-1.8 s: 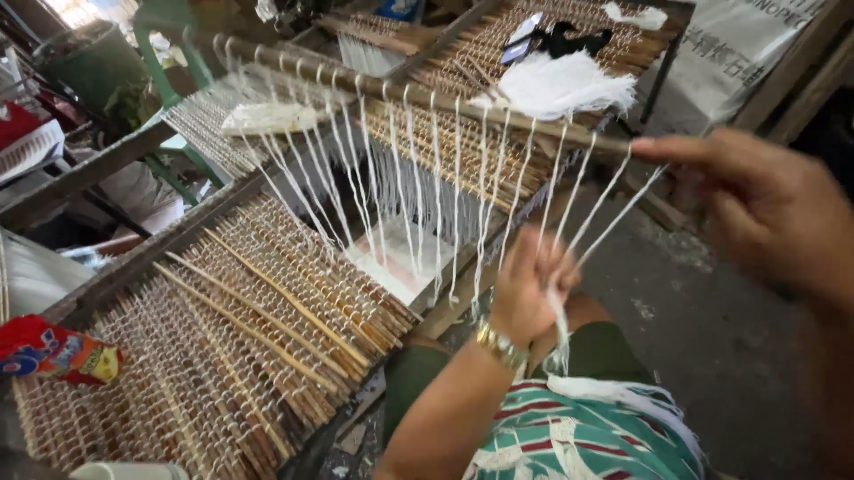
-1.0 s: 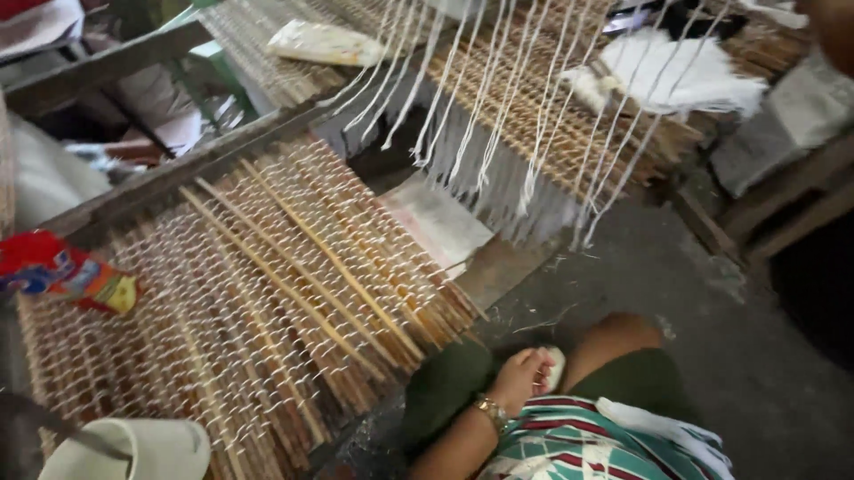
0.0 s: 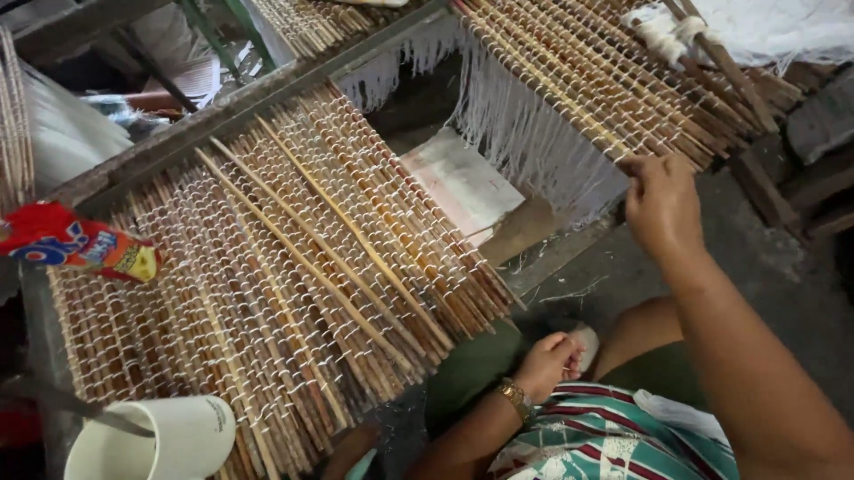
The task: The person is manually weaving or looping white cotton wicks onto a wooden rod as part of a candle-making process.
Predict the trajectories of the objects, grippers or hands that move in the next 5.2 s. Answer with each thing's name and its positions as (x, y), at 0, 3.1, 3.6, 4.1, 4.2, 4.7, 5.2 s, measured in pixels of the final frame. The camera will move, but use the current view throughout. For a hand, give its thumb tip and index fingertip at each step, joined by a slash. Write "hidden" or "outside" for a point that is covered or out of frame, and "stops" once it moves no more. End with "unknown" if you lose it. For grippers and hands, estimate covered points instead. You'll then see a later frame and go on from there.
wooden rod strung with white wicks: (544, 91) hidden (633, 133) stops
light wooden rod: (355, 232) hidden hidden outside outside (797, 331) (818, 329)
bundle of white cotton wicks: (683, 415) (722, 426) (706, 332) (699, 341) (695, 332) (761, 389) (819, 370)
left hand: (575, 339)/(582, 350) (645, 365)/(638, 350) (718, 329)/(701, 284) (687, 299)/(699, 273) (687, 283)/(686, 257) (624, 260)/(646, 234) (824, 372)/(768, 370)

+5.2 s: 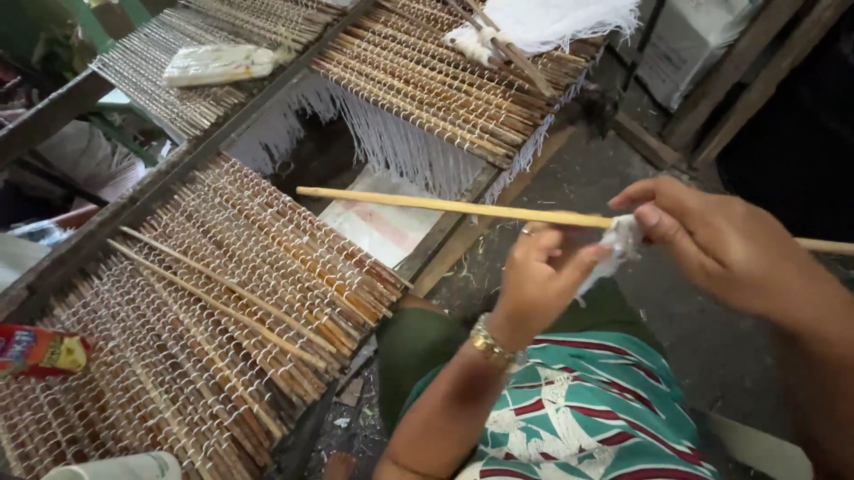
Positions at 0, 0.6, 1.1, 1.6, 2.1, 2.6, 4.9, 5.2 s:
light wooden rod: (574, 219) (569, 226) (565, 224) (550, 231) (555, 224) (560, 226) (598, 99) (541, 132)
bundle of white cotton wicks: (611, 253) (583, 278) (579, 281) (593, 268) (572, 275) (579, 283) (682, 228) (656, 251)
left hand: (601, 251)/(578, 265) (584, 245)/(592, 243) (559, 248)/(560, 227) (582, 258)/(586, 252) (551, 243)/(562, 231) (541, 248)/(547, 238) (687, 124)/(720, 116) (690, 206)/(695, 185)
right hand: (644, 216)/(620, 210) (616, 239)/(607, 227) (613, 238)/(604, 222) (608, 246)/(598, 223) (616, 240)/(602, 222) (623, 240)/(604, 217) (762, 145)/(749, 131) (747, 151)/(716, 145)

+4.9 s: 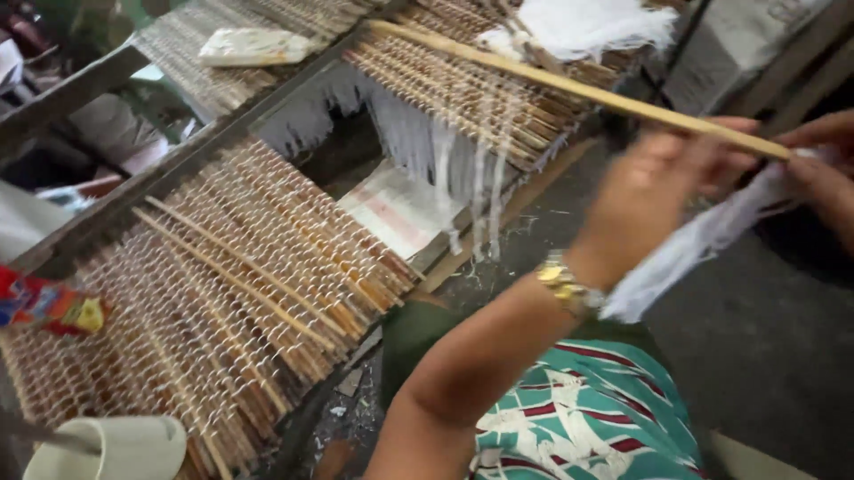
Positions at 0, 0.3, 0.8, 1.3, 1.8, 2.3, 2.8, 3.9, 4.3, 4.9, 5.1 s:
light wooden rod: (627, 105) (568, 133) (552, 130) (537, 134) (543, 142) (544, 152) (532, 137) (558, 114) (591, 96) (658, 59) (596, 71)
bundle of white cotton wicks: (701, 240) (673, 259) (653, 255) (660, 242) (641, 242) (638, 240) (649, 239) (656, 244) (685, 223) (740, 183) (684, 239)
left hand: (717, 133)/(751, 129) (714, 214)/(720, 195) (601, 172)/(617, 167) (681, 202)/(674, 189) (644, 192)/(653, 194) (642, 191)/(652, 176) (631, 182)/(636, 183) (452, 121)/(465, 130) (478, 166)/(496, 198) (709, 126)/(729, 117) (657, 110)/(682, 108)
right hand: (790, 162)/(778, 148) (775, 165)/(744, 159) (730, 172)/(726, 158) (709, 175)/(705, 156) (711, 180)/(705, 159) (680, 189)/(693, 166) (696, 180)/(700, 146) (735, 156)/(729, 154) unknown

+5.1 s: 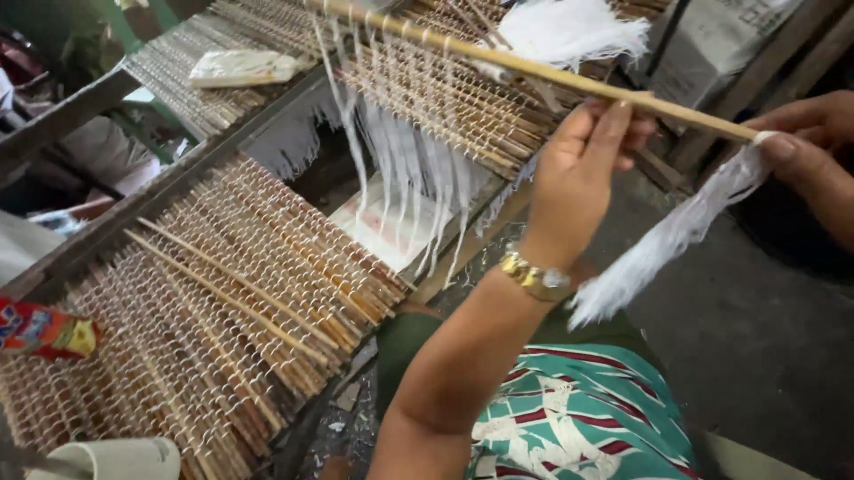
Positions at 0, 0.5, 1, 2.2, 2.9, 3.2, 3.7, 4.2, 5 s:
light wooden rod: (574, 80) (513, 102) (499, 96) (502, 114) (504, 119) (511, 117) (511, 128) (504, 123) (517, 134)
bundle of white cotton wicks: (667, 240) (666, 241) (683, 213) (652, 262) (670, 271) (685, 247) (666, 267) (657, 261) (675, 260)
left hand: (631, 116)/(655, 114) (675, 193)/(670, 171) (706, 225)/(666, 188) (642, 205)/(645, 192) (651, 200)/(661, 197) (680, 224)/(654, 195) (596, 174)/(612, 178) (658, 210)/(661, 215) (579, 176)/(595, 174)
right hand: (771, 139)/(749, 131) (758, 167)/(725, 154) (755, 163)/(715, 167) (717, 177)/(721, 193) (699, 192)/(734, 205) (740, 175)/(725, 197) (696, 192)/(728, 204) (710, 190)/(717, 194) (710, 187)/(724, 190)

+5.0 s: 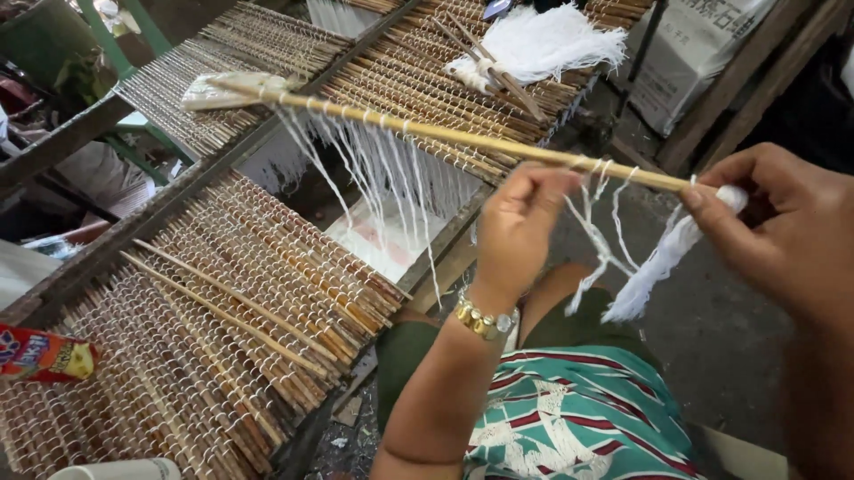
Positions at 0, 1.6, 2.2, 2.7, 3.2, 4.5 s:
light wooden rod: (500, 144) hidden hidden (539, 128) (482, 156) (481, 161)
bundle of white cotton wicks: (660, 260) hidden hidden (678, 232) (635, 258) (628, 279)
left hand: (561, 182)/(576, 179) (492, 194)/(516, 226) (490, 79)/(465, 22) (603, 182)/(622, 186) (627, 226)/(641, 229) (598, 225)/(597, 213)

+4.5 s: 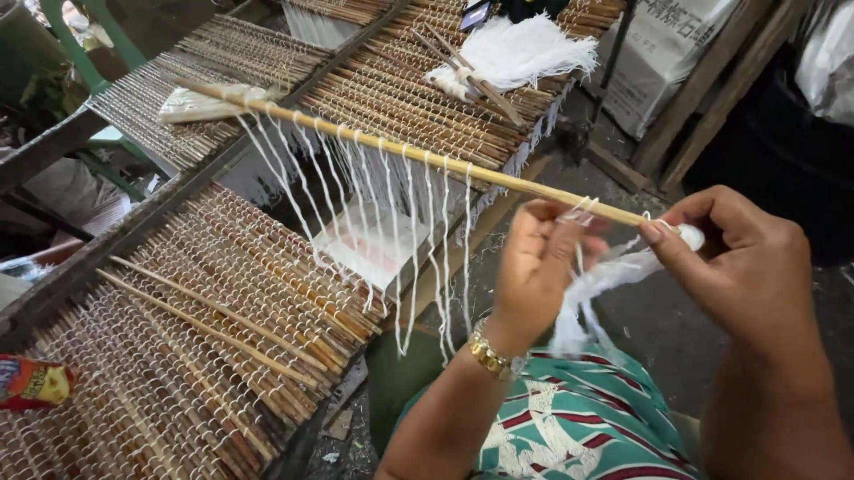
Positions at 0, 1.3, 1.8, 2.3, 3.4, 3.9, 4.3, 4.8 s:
light wooden rod: (460, 167) (445, 157) (493, 130) (531, 108) (463, 159) (436, 161) (441, 158) (432, 161)
bundle of white cotton wicks: (607, 277) (606, 264) (638, 229) (665, 201) (608, 275) (621, 264) (604, 267) (612, 263)
left hand: (576, 226)/(574, 215) (520, 201)/(526, 232) (494, 205)/(507, 245) (590, 211)/(604, 185) (581, 218)/(589, 214) (624, 243)/(622, 246) (577, 217)/(587, 228) (603, 236)/(606, 238)
right hand: (647, 228)/(666, 236) (629, 225)/(613, 203) unknown

